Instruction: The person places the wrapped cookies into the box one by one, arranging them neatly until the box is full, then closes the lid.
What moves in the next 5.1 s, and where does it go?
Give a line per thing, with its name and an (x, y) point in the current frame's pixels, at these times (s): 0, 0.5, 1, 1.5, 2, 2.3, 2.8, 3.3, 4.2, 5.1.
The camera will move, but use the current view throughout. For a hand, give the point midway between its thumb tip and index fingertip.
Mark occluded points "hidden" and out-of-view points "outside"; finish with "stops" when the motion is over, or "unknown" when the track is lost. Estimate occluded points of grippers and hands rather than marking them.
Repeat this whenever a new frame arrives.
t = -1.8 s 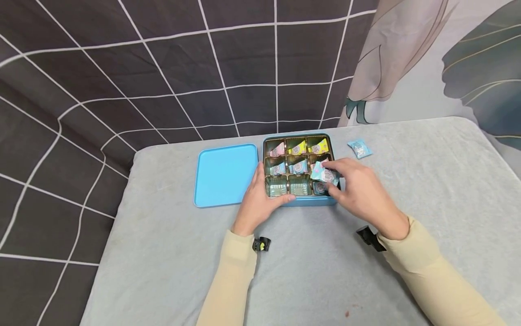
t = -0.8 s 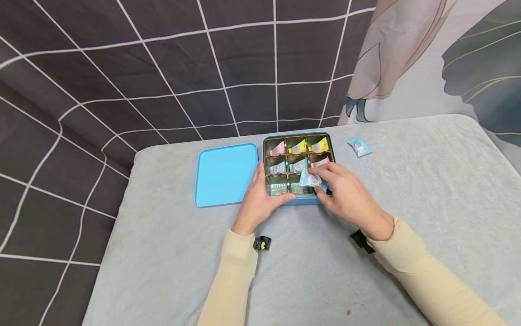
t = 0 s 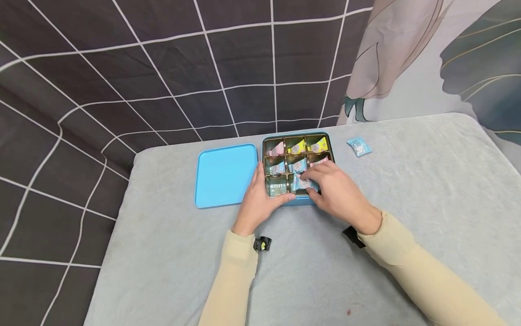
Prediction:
light blue wrapped cookie: (359, 146) (359, 146) (359, 146) (359, 146) (359, 146) (359, 146) (356, 144) (353, 143) (352, 141) (348, 140)
right hand: (309, 183) (306, 184) (307, 184) (308, 185) (308, 183) (322, 168) (342, 151) (352, 140) (360, 142) (358, 139)

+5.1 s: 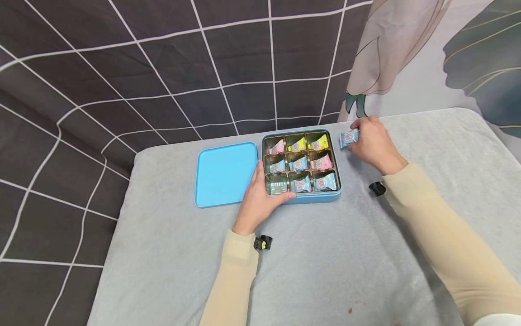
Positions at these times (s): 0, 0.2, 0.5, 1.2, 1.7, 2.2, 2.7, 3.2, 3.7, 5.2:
light blue wrapped cookie: (349, 138) (350, 137) (352, 138) (341, 141) (326, 152) (304, 163) (289, 175) (280, 184) (278, 184) (278, 188)
right hand: (359, 136) (360, 136) (362, 137) (352, 142) (337, 153) (316, 165) (297, 177) (288, 182) (283, 183) (284, 177)

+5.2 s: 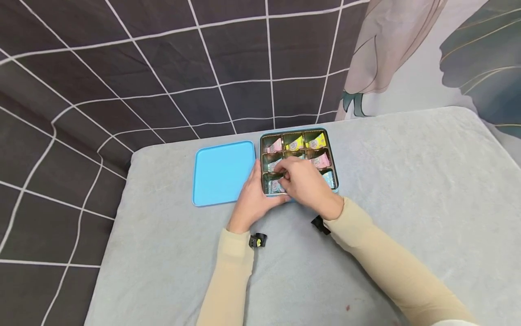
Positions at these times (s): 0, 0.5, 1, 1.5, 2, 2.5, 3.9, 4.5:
blue box lid: (225, 173) (225, 173) (225, 173) (225, 173) (225, 175) (224, 183) (227, 152) (251, 148)
left hand: (276, 176) (254, 177) (215, 162) (203, 153) (202, 153) (195, 162) (189, 147) (206, 136)
right hand: (282, 176) (292, 171) (278, 186) (248, 212) (244, 222) (245, 217) (277, 166) (305, 147)

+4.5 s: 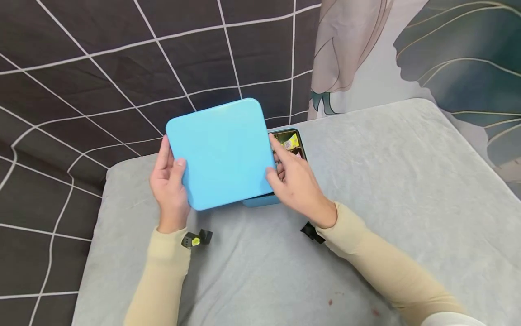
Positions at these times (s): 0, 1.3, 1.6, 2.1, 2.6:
blue box lid: (221, 154) (269, 158) (269, 161) (271, 163) hidden
left hand: (175, 146) (232, 150) (236, 154) (238, 156) unknown
right hand: (273, 149) (307, 150) stops

